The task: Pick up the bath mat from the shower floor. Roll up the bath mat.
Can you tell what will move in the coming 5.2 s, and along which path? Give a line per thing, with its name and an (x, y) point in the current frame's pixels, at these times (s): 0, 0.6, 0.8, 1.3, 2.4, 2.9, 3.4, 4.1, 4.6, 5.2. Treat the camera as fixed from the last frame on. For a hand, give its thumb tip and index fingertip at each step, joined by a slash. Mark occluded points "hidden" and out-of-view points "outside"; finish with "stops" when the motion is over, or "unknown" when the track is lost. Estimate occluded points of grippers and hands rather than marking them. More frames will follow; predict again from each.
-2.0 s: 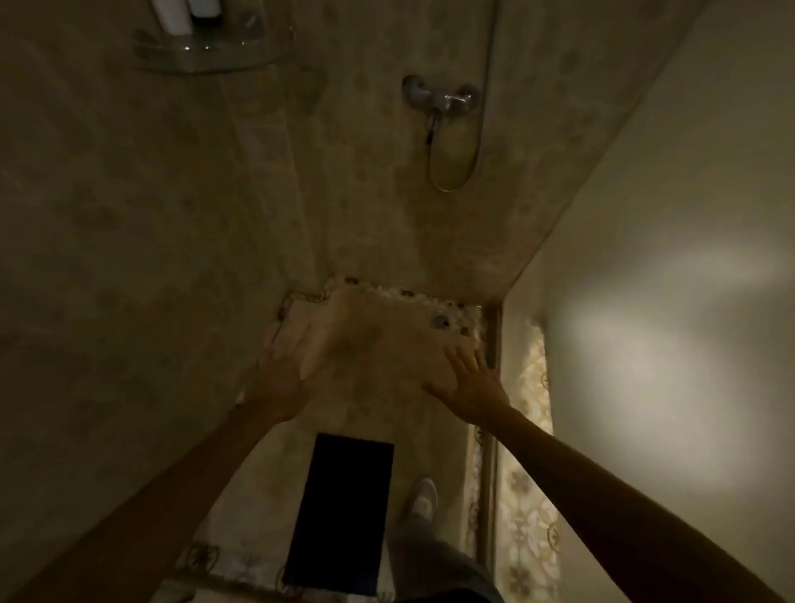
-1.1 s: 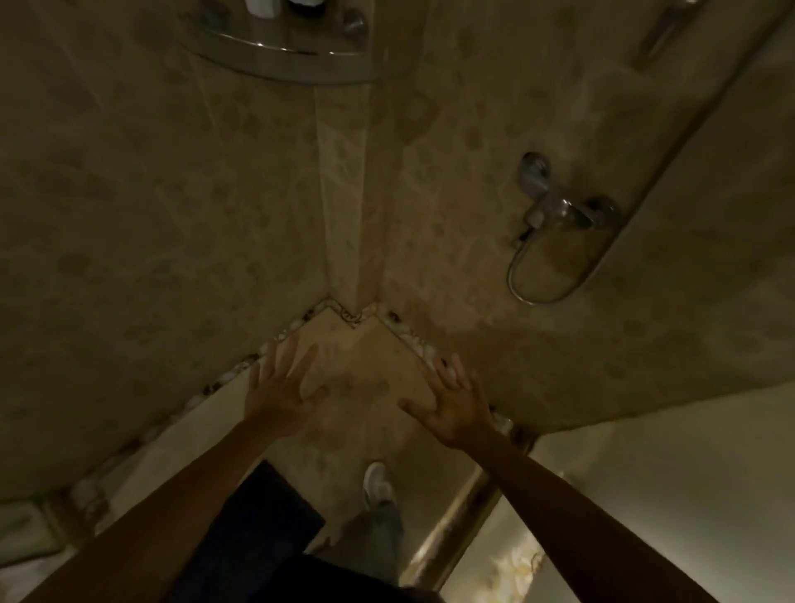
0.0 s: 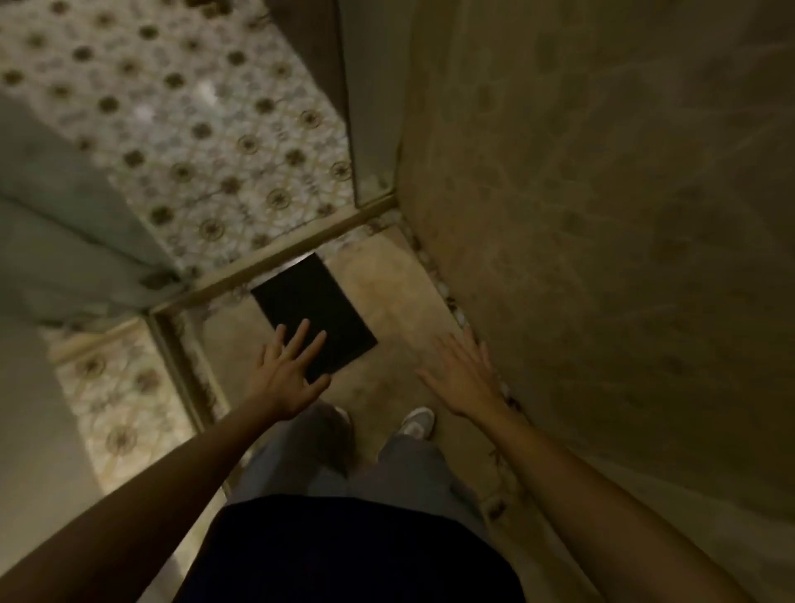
left hand: (332, 373)/(321, 330) (288, 376)/(273, 347) (301, 368)/(287, 346) (331, 374)/(328, 362) (324, 368)/(330, 357) (332, 365)/(329, 360) (329, 362)/(332, 353) (330, 360)/(327, 353) (326, 353)/(323, 348) (328, 351)/(323, 345)
right hand: (417, 367)/(437, 333) (351, 343)/(351, 313) (345, 344)/(336, 320) (367, 347)/(362, 342) (360, 343)/(354, 343) (356, 344)/(355, 345) (352, 343)/(349, 341) (348, 346)/(344, 341) (343, 338)/(342, 336) (341, 331)/(339, 330)

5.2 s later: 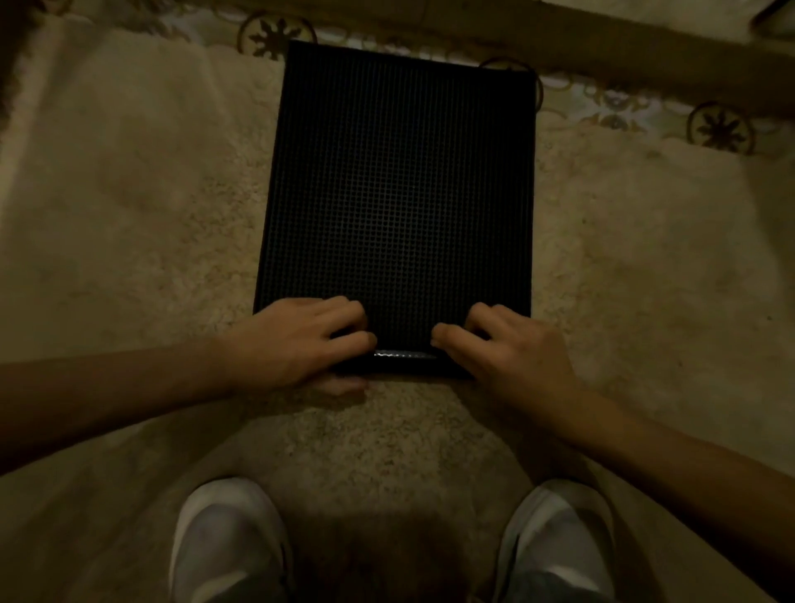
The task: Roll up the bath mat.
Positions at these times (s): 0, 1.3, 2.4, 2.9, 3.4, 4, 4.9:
black rubber bath mat: (401, 214) (400, 205) (402, 192) (403, 187) (405, 172) (405, 162) (407, 149)
left hand: (370, 370)/(369, 335) (389, 340)/(384, 297) (398, 275)/(382, 258) (394, 259)/(377, 243) (401, 216)/(373, 215) (400, 213)/(367, 194) (388, 154)/(364, 161)
right hand: (448, 334)/(444, 326) (422, 282)/(438, 298) (425, 247)/(440, 255) (424, 233)/(440, 246) (428, 202)/(447, 218) (434, 161)/(446, 189) (446, 134)/(456, 165)

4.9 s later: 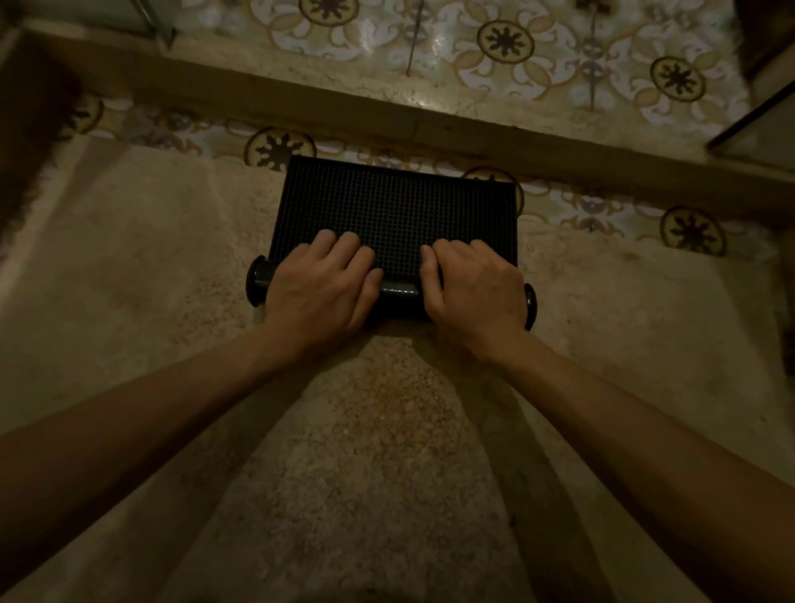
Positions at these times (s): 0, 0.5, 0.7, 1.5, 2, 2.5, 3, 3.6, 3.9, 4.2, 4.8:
black rubber bath mat: (396, 251) (396, 238) (397, 237) (402, 221) (404, 210) (405, 203) (409, 197) (407, 190) (409, 185) (408, 191) (413, 250)
left hand: (376, 266)/(354, 268) (381, 237)/(363, 240) (378, 248)/(353, 239) (383, 218)/(356, 205) (377, 184)/(359, 197) (382, 174)/(361, 176) (391, 147)/(365, 174) (402, 213)/(372, 158) (399, 214)/(386, 159) (395, 217)/(383, 164) (362, 280)/(374, 214)
right hand: (431, 248)/(442, 272) (422, 232)/(434, 248) (422, 217)/(439, 242) (439, 184)/(455, 213) (439, 174)/(451, 197) (443, 164)/(459, 204) (448, 172)/(465, 188) (418, 176)/(453, 171) (399, 195)/(446, 179) (402, 215)/(440, 178) (424, 293)/(458, 240)

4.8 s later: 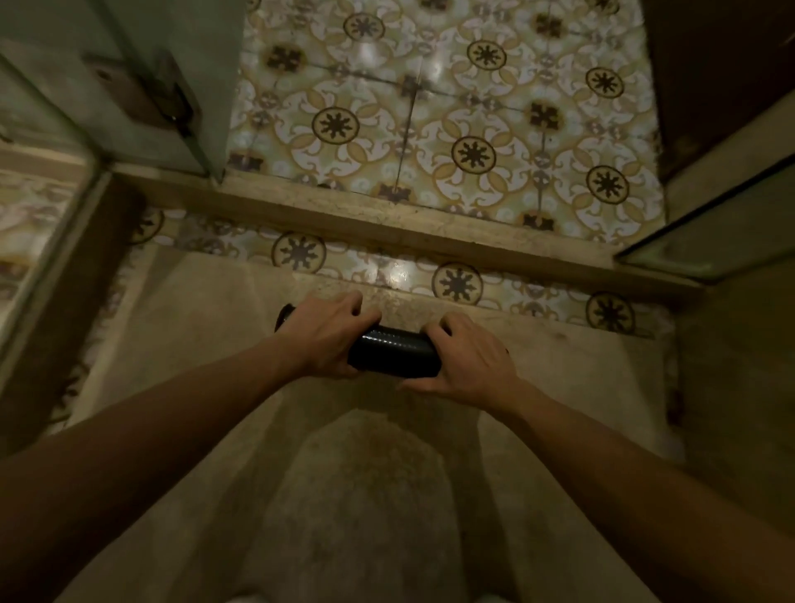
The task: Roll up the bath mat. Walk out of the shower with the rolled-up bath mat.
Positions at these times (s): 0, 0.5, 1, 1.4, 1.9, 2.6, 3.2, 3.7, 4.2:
black rubber bath mat: (395, 351) (426, 495) hidden hidden hidden hidden hidden outside outside
left hand: (360, 371)/(369, 323) (296, 551)/(344, 386) unknown
right hand: (401, 385)/(427, 340) outside/(526, 441) unknown

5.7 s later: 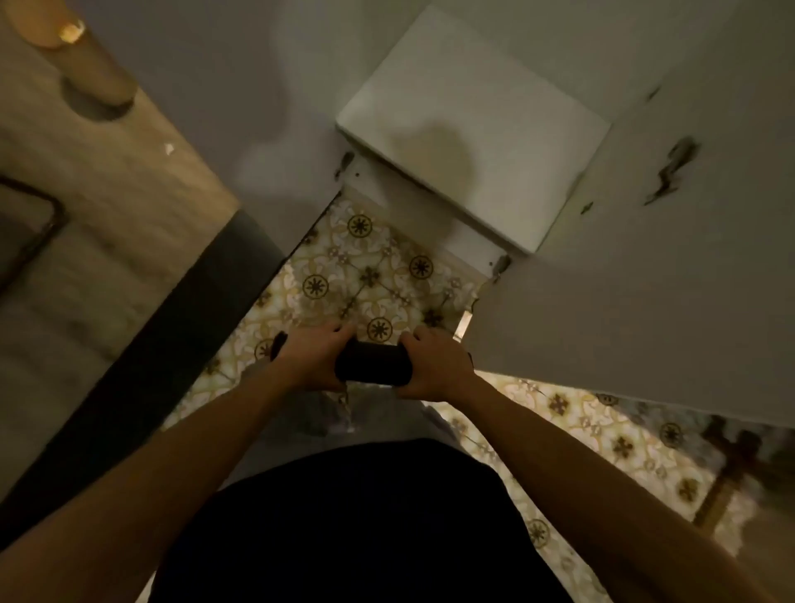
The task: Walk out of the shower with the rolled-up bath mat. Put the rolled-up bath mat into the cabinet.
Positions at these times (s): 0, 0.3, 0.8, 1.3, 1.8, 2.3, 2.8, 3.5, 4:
black rubber bath mat: (371, 362) (344, 297) (342, 263) (379, 248) (389, 209) (385, 198) (391, 191) stops
left hand: (345, 387)/(352, 341) (313, 311)/(327, 274) (322, 265)/(334, 244) (365, 250)/(376, 233) (374, 217)/(381, 199) (366, 200)/(384, 185) (377, 193)/(392, 175) (373, 184)/(391, 171) (373, 195)/(394, 168)
right hand: (394, 394)/(406, 352) (355, 326)/(375, 289) (344, 280)/(360, 260) (381, 260)/(392, 240) (393, 224)/(401, 208) (387, 214)/(394, 191) (392, 200)/(403, 185) (402, 205)/(408, 182) (395, 210)/(401, 179)

